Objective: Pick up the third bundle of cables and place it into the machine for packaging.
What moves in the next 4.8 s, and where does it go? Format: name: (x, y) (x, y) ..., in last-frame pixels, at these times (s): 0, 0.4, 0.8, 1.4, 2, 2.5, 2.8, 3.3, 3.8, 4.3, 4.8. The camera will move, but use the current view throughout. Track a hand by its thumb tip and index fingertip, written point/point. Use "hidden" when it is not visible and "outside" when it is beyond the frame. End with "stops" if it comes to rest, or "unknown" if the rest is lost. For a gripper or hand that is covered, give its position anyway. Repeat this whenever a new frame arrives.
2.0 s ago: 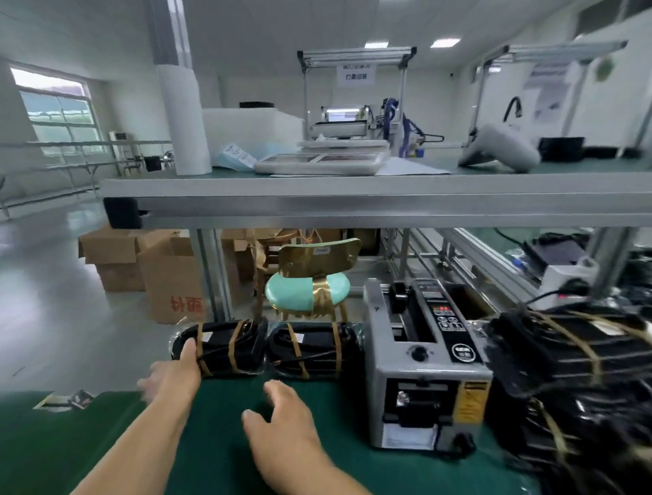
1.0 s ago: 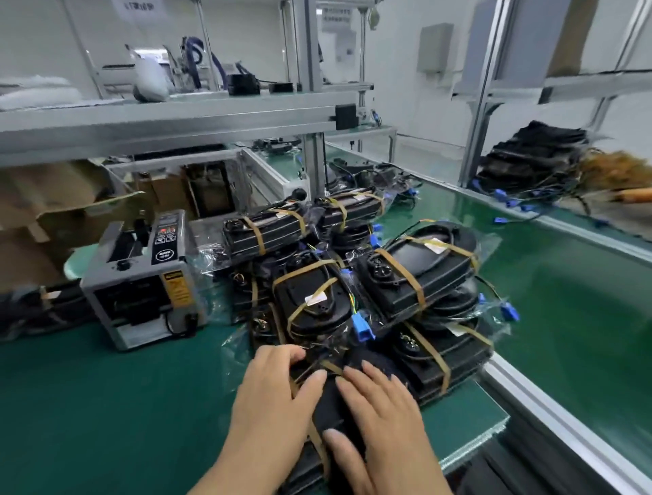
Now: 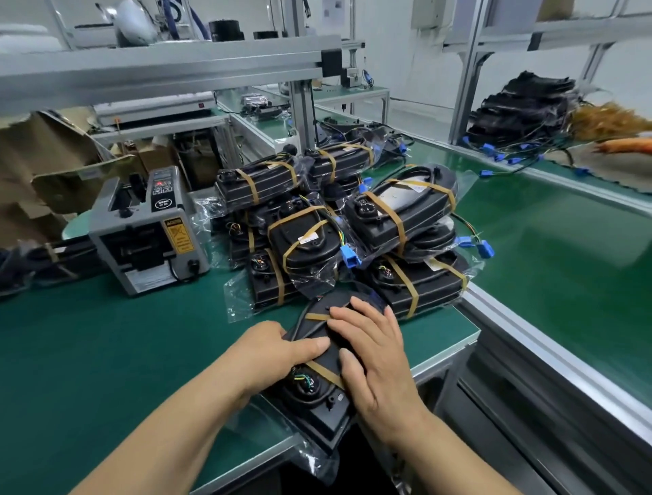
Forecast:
black banded lamp unit with cable and blue plug: (324, 362) (261, 360) (89, 333) (54, 294) (95, 303) (105, 296) (109, 297) (145, 262) (169, 263) (157, 263) (142, 265)
left hand: (332, 340)/(306, 350) (254, 367)/(250, 346) (114, 366)/(95, 321) (130, 299)/(121, 317) (113, 283)/(92, 250) (108, 243)/(107, 259) (119, 231)/(118, 240) (128, 257)/(134, 260) (143, 244)/(145, 249) (106, 229)/(115, 244) (148, 241)/(139, 254)
right hand: (345, 347)/(327, 321) (268, 379)/(338, 286) (120, 341)/(121, 287) (110, 341)/(104, 295) (138, 330)/(132, 281) (143, 330)/(130, 282) (154, 331)/(141, 289) (141, 315)/(178, 256) (169, 303)/(191, 256) (162, 314)/(174, 264) (152, 311)/(166, 258)

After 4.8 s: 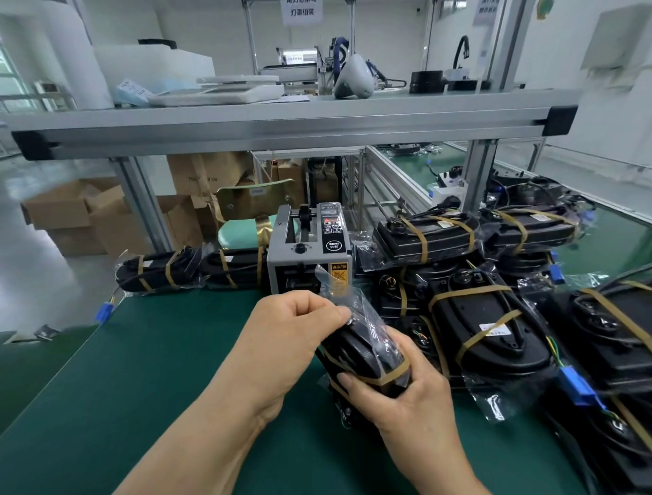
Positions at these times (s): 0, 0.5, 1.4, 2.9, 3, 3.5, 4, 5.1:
left hand: (350, 308)/(345, 326) (350, 315)/(344, 332) (345, 318)/(347, 334) (337, 319)/(340, 333) (341, 320)/(344, 336) (344, 328)/(336, 332) (332, 320)/(327, 335) (346, 322)/(342, 336)
right hand: (335, 388)/(359, 329) (332, 397)/(353, 335) (328, 399)/(351, 339) stops

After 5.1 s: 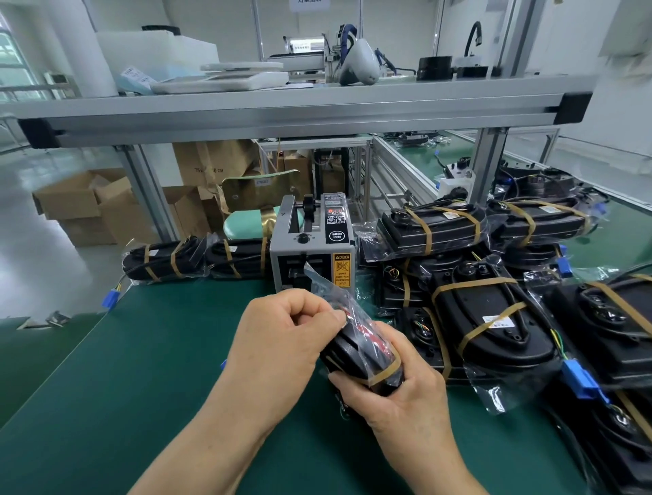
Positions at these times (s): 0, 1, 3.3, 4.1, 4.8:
left hand: (345, 310)/(342, 324) (341, 314)/(329, 310) (353, 420)/(357, 425) (301, 275)/(306, 284) (305, 270)/(311, 269)
right hand: (328, 389)/(349, 330) (326, 391)/(349, 330) (375, 379)/(391, 334) (384, 390)/(397, 339) (379, 390)/(393, 339)

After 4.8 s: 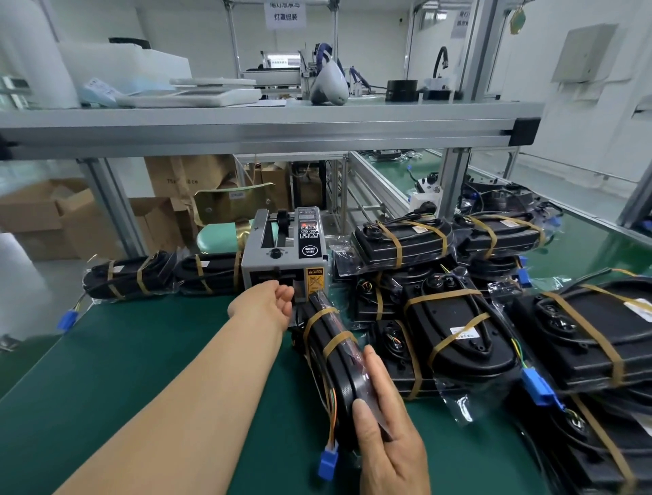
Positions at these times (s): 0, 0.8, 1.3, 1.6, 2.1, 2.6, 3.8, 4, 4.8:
black banded lamp unit with cable and blue plug: (338, 367) (337, 380) (340, 381) (342, 380) (343, 378) (342, 375) (343, 368) (336, 368) (336, 373)
left hand: (278, 284)/(284, 284) (339, 378)/(336, 392) (334, 357)/(335, 374) (339, 355)/(339, 369) (344, 361)/(338, 362) (356, 366)/(334, 349) (268, 299)/(275, 305) (276, 287)/(279, 297) (313, 302)/(311, 310)
right hand: (351, 407)/(364, 354) (374, 390)/(357, 358) (380, 389)/(353, 362) (381, 386)/(355, 361) (381, 385)/(356, 359) (385, 386)/(361, 363) (315, 286)/(313, 271) (307, 278)/(319, 293) (320, 276)/(327, 301)

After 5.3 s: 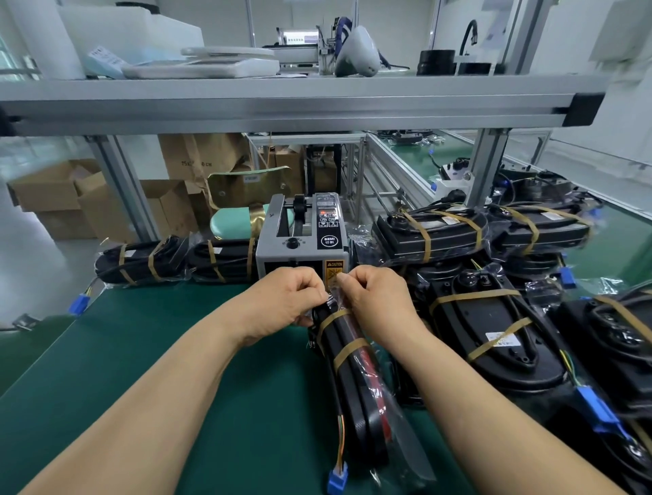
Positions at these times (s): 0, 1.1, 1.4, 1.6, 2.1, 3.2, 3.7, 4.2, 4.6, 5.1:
black banded lamp unit with cable and blue plug: (356, 376) (356, 377) (356, 378) (355, 379) (361, 378) (385, 410) (376, 447) (370, 380) (382, 377) (385, 376)
left hand: (329, 292)/(326, 301) (327, 296)/(322, 300) (328, 295)/(321, 301) (327, 298)/(321, 302) (340, 291)/(337, 304) (335, 314)/(344, 336) (315, 325)/(359, 336) (268, 287)/(292, 286) (292, 279)/(296, 283) (298, 272)/(292, 282)
right hand: (338, 271)/(344, 296) (337, 271)/(343, 298) (336, 272)/(342, 299) (336, 273)/(342, 299) (341, 272)/(344, 300) (346, 302)/(347, 320) (310, 331)/(331, 376) (396, 318)/(360, 304) (441, 317)/(395, 301) (439, 320)/(394, 310)

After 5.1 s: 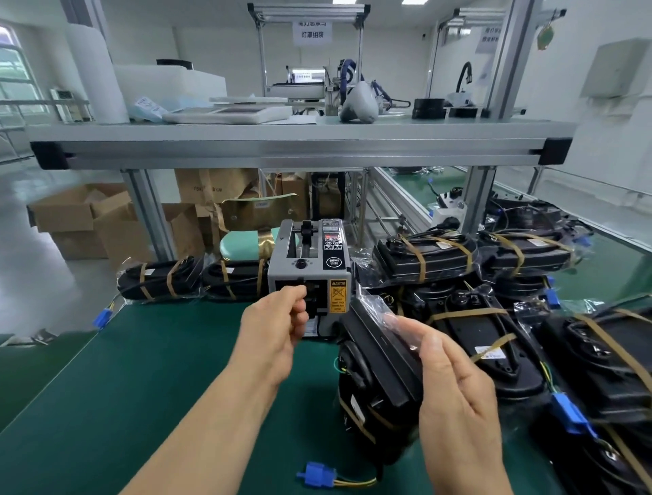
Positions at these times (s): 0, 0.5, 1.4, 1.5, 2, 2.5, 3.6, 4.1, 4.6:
black banded lamp unit with cable and blue plug: (381, 376) (374, 384) (376, 390) (376, 388) (366, 370) (366, 392) stops
left hand: (306, 288)/(301, 297) (371, 340)/(364, 351) (392, 354)/(354, 322) (386, 358)/(348, 329) (371, 327)/(350, 328) (370, 417)/(366, 360) (294, 296)/(298, 303) (290, 299)/(288, 302) (300, 294)/(300, 298)
right hand: (426, 327)/(389, 320) (416, 337)/(377, 324) (417, 341)/(380, 326) (418, 343)/(378, 327) (422, 336)/(385, 322) (366, 432)/(391, 358) (393, 414)/(383, 374) (392, 405)/(385, 369) (386, 412)/(378, 372)

